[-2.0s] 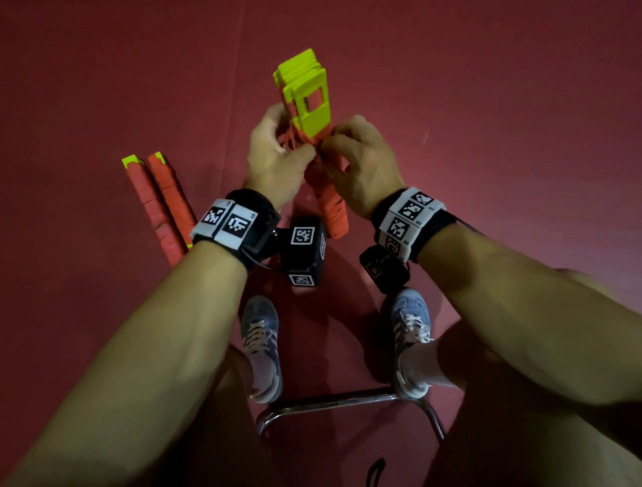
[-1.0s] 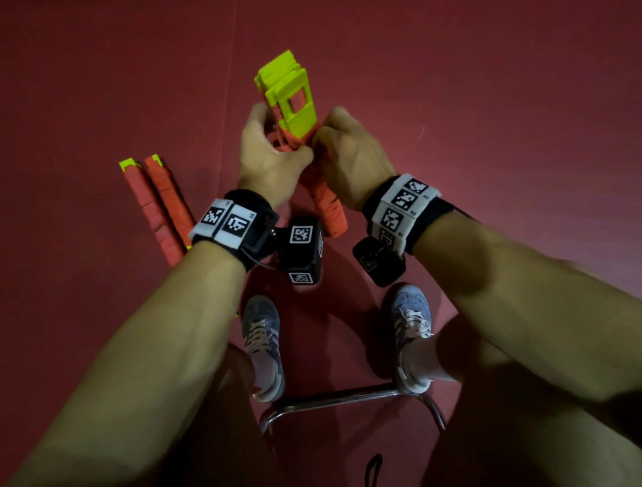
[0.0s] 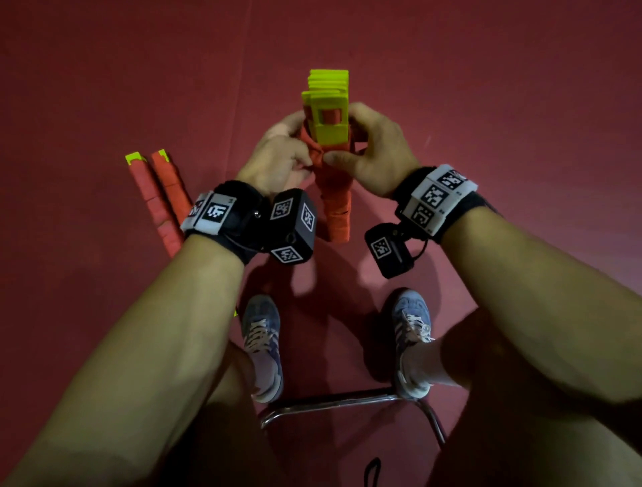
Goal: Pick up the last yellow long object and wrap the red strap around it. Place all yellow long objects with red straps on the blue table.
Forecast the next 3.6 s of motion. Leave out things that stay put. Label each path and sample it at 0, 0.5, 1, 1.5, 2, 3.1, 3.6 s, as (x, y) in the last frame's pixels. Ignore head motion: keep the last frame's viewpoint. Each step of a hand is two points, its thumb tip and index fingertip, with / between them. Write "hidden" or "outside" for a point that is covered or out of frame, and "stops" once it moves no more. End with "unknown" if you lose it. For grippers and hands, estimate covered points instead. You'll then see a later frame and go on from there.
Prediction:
thick yellow slat bundle wrapped in red strap: (333, 171) (350, 170) (302, 141) outside hidden outside (80, 244)
left hand: (313, 167)/(327, 123) (351, 157)/(339, 122) (312, 189)/(273, 114) unknown
right hand: (328, 154)/(333, 128) (335, 178)/(339, 117) (267, 139)/(280, 25) unknown

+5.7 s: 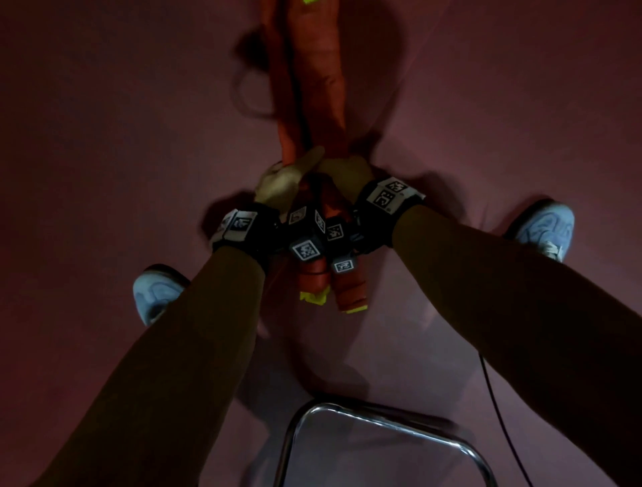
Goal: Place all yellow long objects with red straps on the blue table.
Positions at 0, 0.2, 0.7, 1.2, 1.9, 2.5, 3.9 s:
thick yellow slat bundle wrapped in red strap: (327, 136) (327, 149) (417, 105) hidden hidden hidden hidden
long yellow object wrapped in red strap: (291, 136) (289, 148) (309, 76) hidden hidden hidden hidden
left hand: (304, 156)/(304, 177) (321, 176)/(313, 181) (461, 190)/(392, 141) unknown
right hand: (303, 169)/(318, 169) (301, 194)/(317, 174) (335, 191)/(369, 125) unknown

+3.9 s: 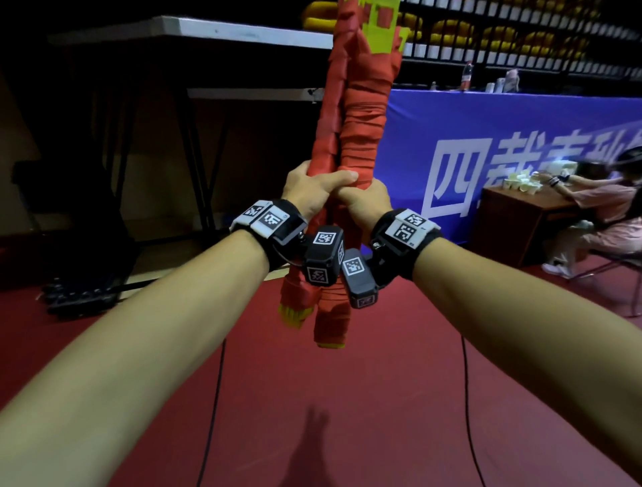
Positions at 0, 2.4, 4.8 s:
thick yellow slat bundle wrapped in red strap: (356, 166) (403, 109) (401, 83)
long yellow object wrapped in red strap: (324, 156) (401, 101) hidden
left hand: (354, 176)/(341, 169) (403, 114)/(398, 99) (394, 85)/(396, 79)
right hand: (331, 191)/(333, 189) (400, 106)/(396, 109) (406, 82)/(403, 87)

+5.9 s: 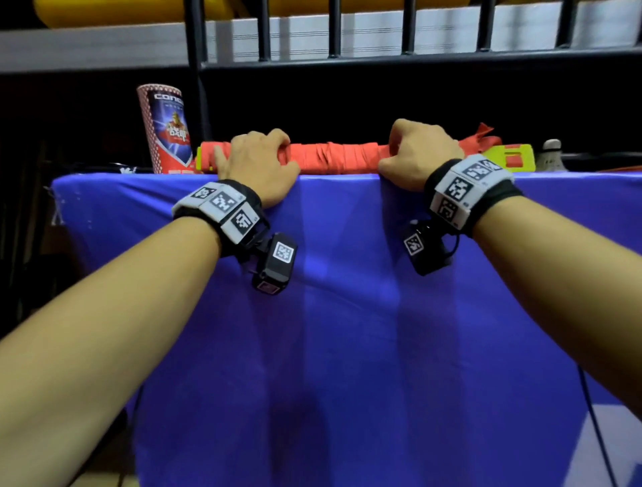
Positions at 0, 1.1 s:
left hand: (293, 161)/(288, 143) (306, 209)/(290, 166)
right hand: (384, 160)/(388, 150) (376, 177)/(392, 166)

